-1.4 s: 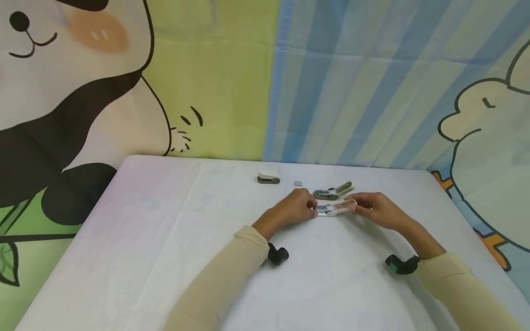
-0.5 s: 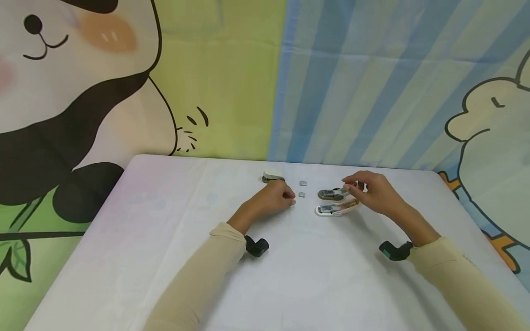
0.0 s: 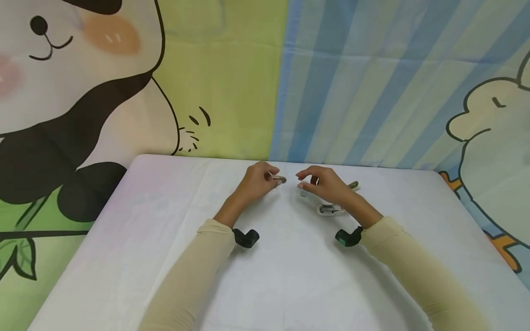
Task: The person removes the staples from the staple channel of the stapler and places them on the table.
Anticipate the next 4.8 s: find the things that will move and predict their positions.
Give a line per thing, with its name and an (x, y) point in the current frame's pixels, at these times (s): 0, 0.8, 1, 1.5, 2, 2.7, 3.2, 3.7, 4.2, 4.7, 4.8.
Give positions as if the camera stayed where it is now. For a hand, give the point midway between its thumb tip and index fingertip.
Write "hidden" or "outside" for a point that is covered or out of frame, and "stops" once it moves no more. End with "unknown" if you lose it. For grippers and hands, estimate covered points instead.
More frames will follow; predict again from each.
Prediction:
white and olive stapler: (276, 177) (275, 178) (275, 176) (275, 182) (274, 190) (282, 210) (287, 223) (286, 235) (286, 237) stops
left hand: (278, 177) (266, 173) (268, 175) (267, 181) (267, 190) (275, 211) (280, 224) (279, 235) (278, 243) (280, 247) (280, 247)
right hand: (296, 181) (277, 175) (277, 178) (277, 183) (276, 192) (285, 214) (289, 228) (288, 240) (282, 241) stops

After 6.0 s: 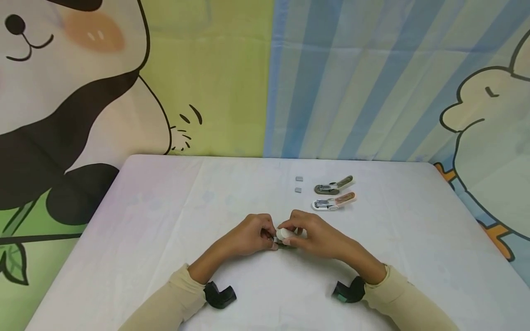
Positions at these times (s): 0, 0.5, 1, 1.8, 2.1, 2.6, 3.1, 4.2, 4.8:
white and olive stapler: (283, 238) (288, 239) (288, 240) (295, 239) (295, 239) (296, 237) (293, 238) (286, 239) (285, 238)
right hand: (279, 237) (291, 236) (295, 237) (307, 237) (309, 238) (310, 234) (292, 234) (280, 243) (277, 239)

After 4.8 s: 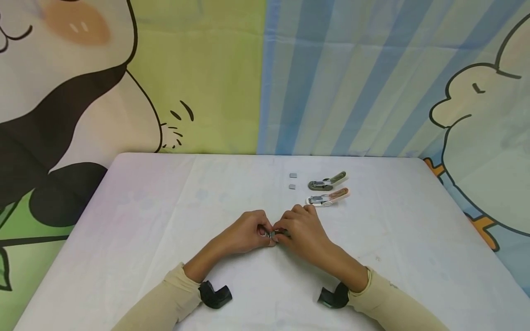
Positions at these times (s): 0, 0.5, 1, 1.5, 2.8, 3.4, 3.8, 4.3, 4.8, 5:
white and olive stapler: (280, 235) (280, 235) (280, 235) (280, 236) (290, 233) stops
small silver staple strip: (272, 234) (274, 233) (276, 231) (277, 229) (287, 198) stops
right hand: (272, 236) (270, 235) (271, 235) (278, 235) (286, 196) (289, 196) (291, 197) (292, 195) (298, 200) (302, 208)

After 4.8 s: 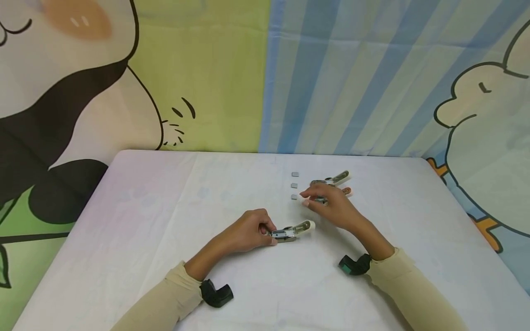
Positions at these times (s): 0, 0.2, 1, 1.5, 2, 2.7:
white and olive stapler: (292, 233) (292, 232) (294, 232) (296, 232) (306, 227) (333, 214)
left hand: (274, 240) (274, 240) (274, 241) (275, 241) (287, 235) (314, 219)
right hand: (301, 200) (304, 208) (312, 229) (312, 230) (322, 222) (350, 212)

